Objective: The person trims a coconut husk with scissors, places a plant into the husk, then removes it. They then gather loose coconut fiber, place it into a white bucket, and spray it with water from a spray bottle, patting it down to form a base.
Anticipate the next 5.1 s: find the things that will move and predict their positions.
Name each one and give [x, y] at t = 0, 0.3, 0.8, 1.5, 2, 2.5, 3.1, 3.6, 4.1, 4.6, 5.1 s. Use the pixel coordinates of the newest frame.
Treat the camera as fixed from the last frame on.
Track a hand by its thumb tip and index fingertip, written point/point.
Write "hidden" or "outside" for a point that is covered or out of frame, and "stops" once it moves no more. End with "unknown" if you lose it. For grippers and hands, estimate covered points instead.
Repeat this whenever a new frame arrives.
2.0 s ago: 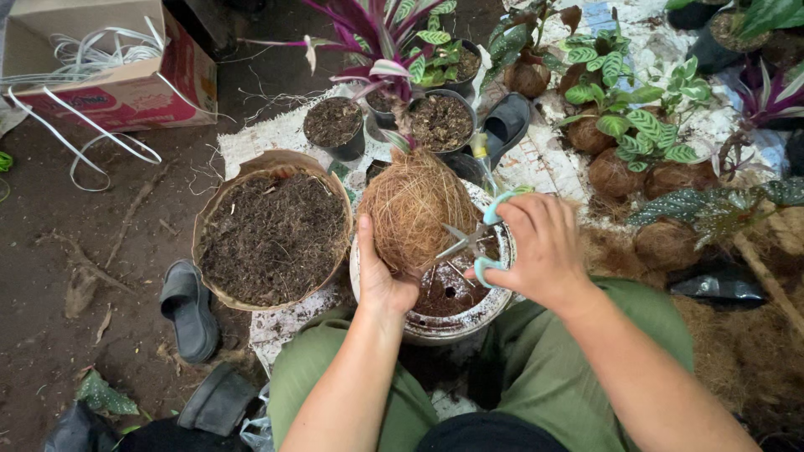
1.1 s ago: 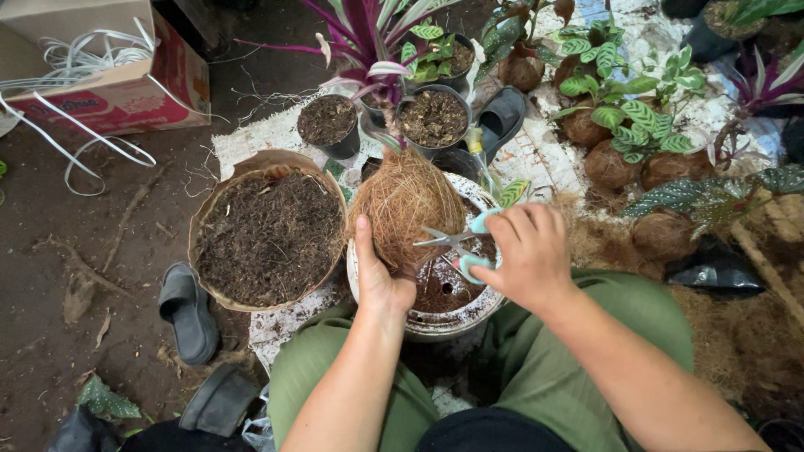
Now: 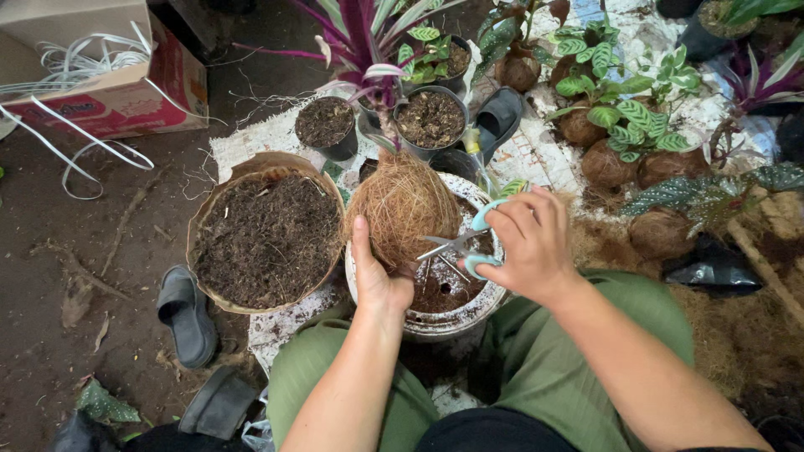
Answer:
purple-leaved plant in coconut fiber ball: [403, 211] [404, 210] [419, 215] [451, 226] [446, 236] [419, 204] [422, 209] stops
scissors with light blue handles: [467, 241] [466, 239] [481, 203] [504, 200] [504, 205] [524, 218] [472, 237] [476, 236] [480, 235] [484, 231] [481, 228]
left hand: [358, 221]/[367, 215] [357, 220]/[374, 213] [388, 230]/[372, 214] [428, 260]/[401, 193] [431, 275]/[404, 197] [379, 225]/[382, 198] [391, 219]/[386, 198] [387, 217]/[381, 200] [391, 221]/[376, 204] stops
right hand: [461, 260]/[488, 215] [472, 245]/[488, 230] [478, 202]/[460, 194] [500, 191]/[476, 196] [497, 197]/[478, 196] [506, 237]/[521, 192] [463, 271]/[496, 216] [468, 270]/[498, 231] [476, 255]/[504, 237] [474, 250]/[508, 234] [474, 247]/[504, 227]

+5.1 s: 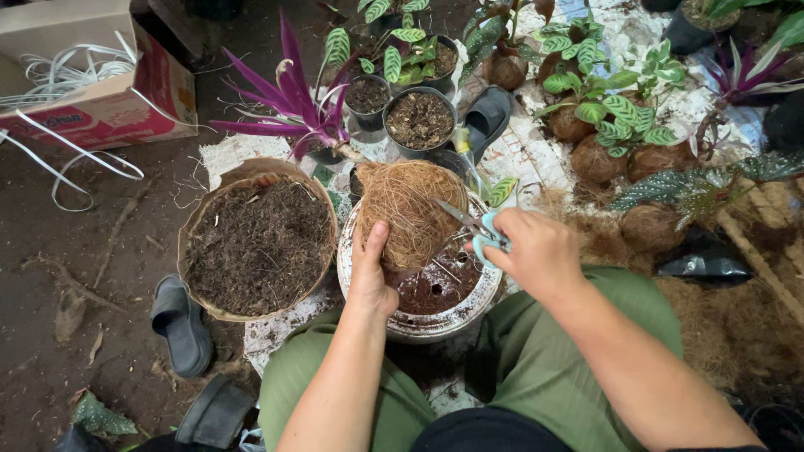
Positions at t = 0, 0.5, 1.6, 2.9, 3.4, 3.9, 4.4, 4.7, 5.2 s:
purple-leaved plant in coconut fiber ball: [412, 212] [416, 214] [421, 214] [404, 209] [397, 207] [395, 208] [396, 211] [395, 211] [391, 206]
scissors with light blue handles: [476, 227] [480, 221] [496, 226] [466, 245] [451, 248] [442, 249] [442, 238] [447, 236] [440, 248]
left hand: [381, 224]/[374, 210] [384, 226]/[381, 209] [395, 234]/[382, 204] [360, 219]/[382, 214] [352, 217]/[376, 214] [348, 216]/[376, 212] [346, 220]/[375, 213] [347, 220]/[376, 214] [333, 221]/[376, 214]
right hand: [469, 246]/[498, 226] [468, 248]/[502, 206] [480, 256]/[510, 217] [462, 266]/[487, 216] [465, 259]/[477, 243] [447, 251]/[464, 241] [438, 253]/[463, 217] [455, 246]/[469, 232] [440, 263]/[459, 225]

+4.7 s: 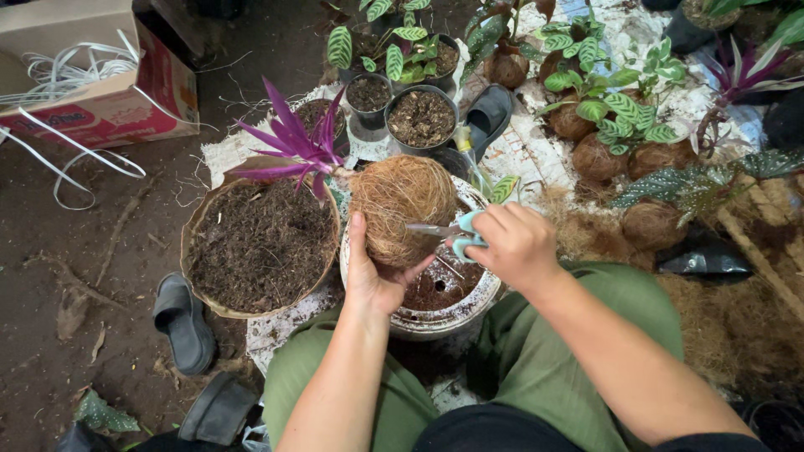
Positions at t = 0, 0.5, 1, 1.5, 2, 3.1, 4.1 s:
purple-leaved plant in coconut fiber ball: [402, 207] [398, 203] [394, 202] [404, 207] [409, 211] [441, 221] [432, 238]
scissors with light blue handles: [455, 234] [448, 245] [483, 227] [503, 226] [486, 229] [473, 276] hidden
left hand: [354, 215]/[382, 211] [340, 216]/[382, 211] [339, 217]/[381, 207] [354, 235]/[380, 207] [359, 239]/[385, 210] [414, 258]/[397, 199] [380, 232]/[402, 222]
right hand: [462, 243]/[477, 229] [447, 260]/[467, 222] [475, 228]/[504, 221] [479, 244]/[493, 218] [465, 256]/[499, 228] [476, 265]/[481, 251] [472, 204]/[454, 196]

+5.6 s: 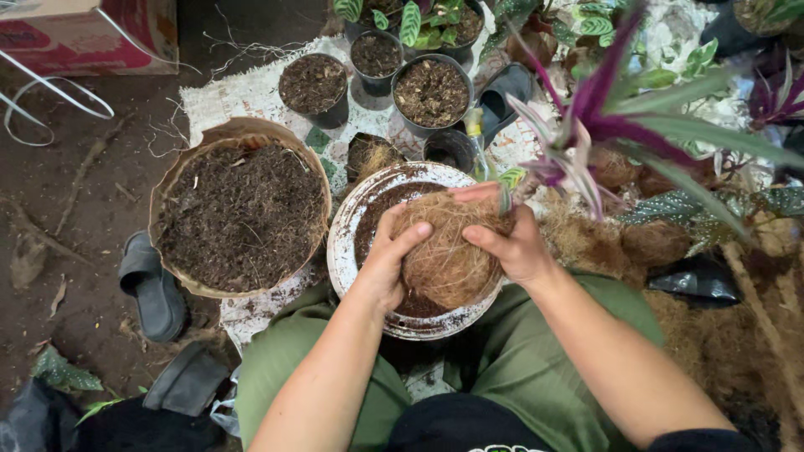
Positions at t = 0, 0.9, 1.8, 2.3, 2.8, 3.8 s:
purple-leaved plant in coconut fiber ball: [452, 246] [451, 252] [453, 259] [449, 232] [436, 218] [442, 217]
left hand: [424, 229]/[412, 203] [434, 236]/[426, 205] [435, 223]/[434, 201] [406, 199]/[408, 169] [420, 188]/[413, 167] [409, 188]/[415, 177]
right hand: [466, 232]/[463, 199] [462, 247]/[455, 216] [453, 257]/[442, 216] [461, 197]/[453, 184] [433, 179]/[438, 171] [425, 200]/[441, 172]

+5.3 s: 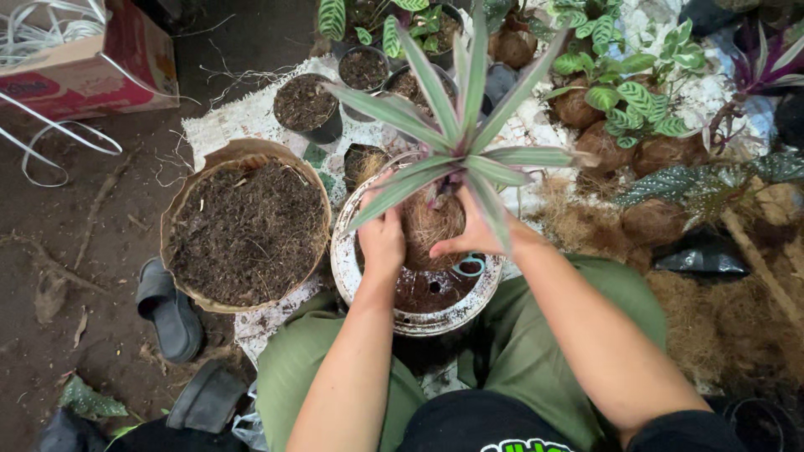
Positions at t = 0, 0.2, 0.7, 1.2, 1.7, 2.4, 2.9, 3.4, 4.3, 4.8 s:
purple-leaved plant in coconut fiber ball: [431, 226] [429, 224] [432, 222] [429, 225] [433, 228] [432, 222] [432, 218] [428, 228] [416, 244] [416, 247]
left hand: [392, 195]/[390, 177] [402, 197]/[401, 188] [401, 197]/[400, 187] [391, 214]/[400, 193] [393, 216]/[402, 193] [413, 231]/[412, 187] [369, 206]/[378, 186] [386, 210]/[397, 192] [376, 201]/[386, 191] [373, 224]/[391, 209]
right hand: [437, 259]/[452, 174] [424, 265]/[442, 180] [424, 260]/[435, 177] [415, 259]/[421, 177] [415, 245]/[427, 176] [411, 237]/[451, 177] [469, 187]/[460, 165] [456, 198]/[455, 178] [433, 212]/[433, 194] [420, 219]/[409, 204]

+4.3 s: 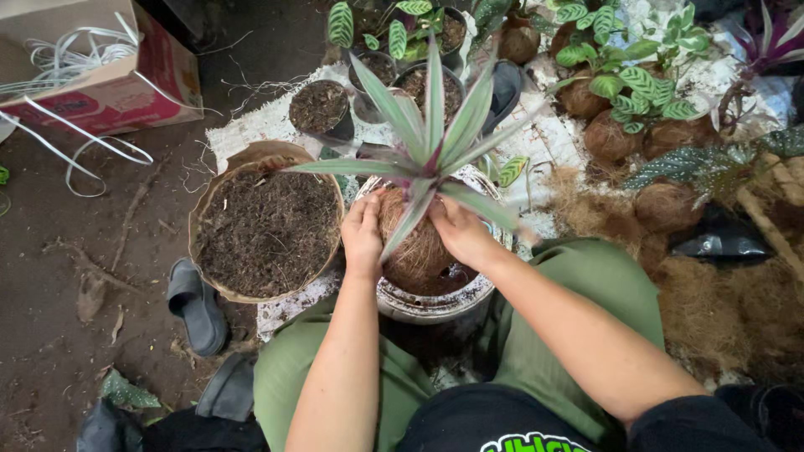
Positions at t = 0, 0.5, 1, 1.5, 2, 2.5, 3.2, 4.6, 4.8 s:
left hand: [374, 198]/[383, 189] [370, 216]/[388, 203] [356, 208]/[383, 202] [361, 216]/[373, 193] [369, 229]/[365, 204] [373, 229]/[376, 210] [357, 228]/[378, 209] [403, 227]/[378, 192] [345, 232]/[343, 197]
right hand: [427, 204]/[428, 189] [418, 213]/[407, 200] [423, 202]/[415, 191] [421, 201]/[400, 208] [421, 199]/[396, 197] [414, 209]/[394, 203] [384, 246]/[385, 202] [411, 283]/[417, 199] [412, 279]/[418, 201]

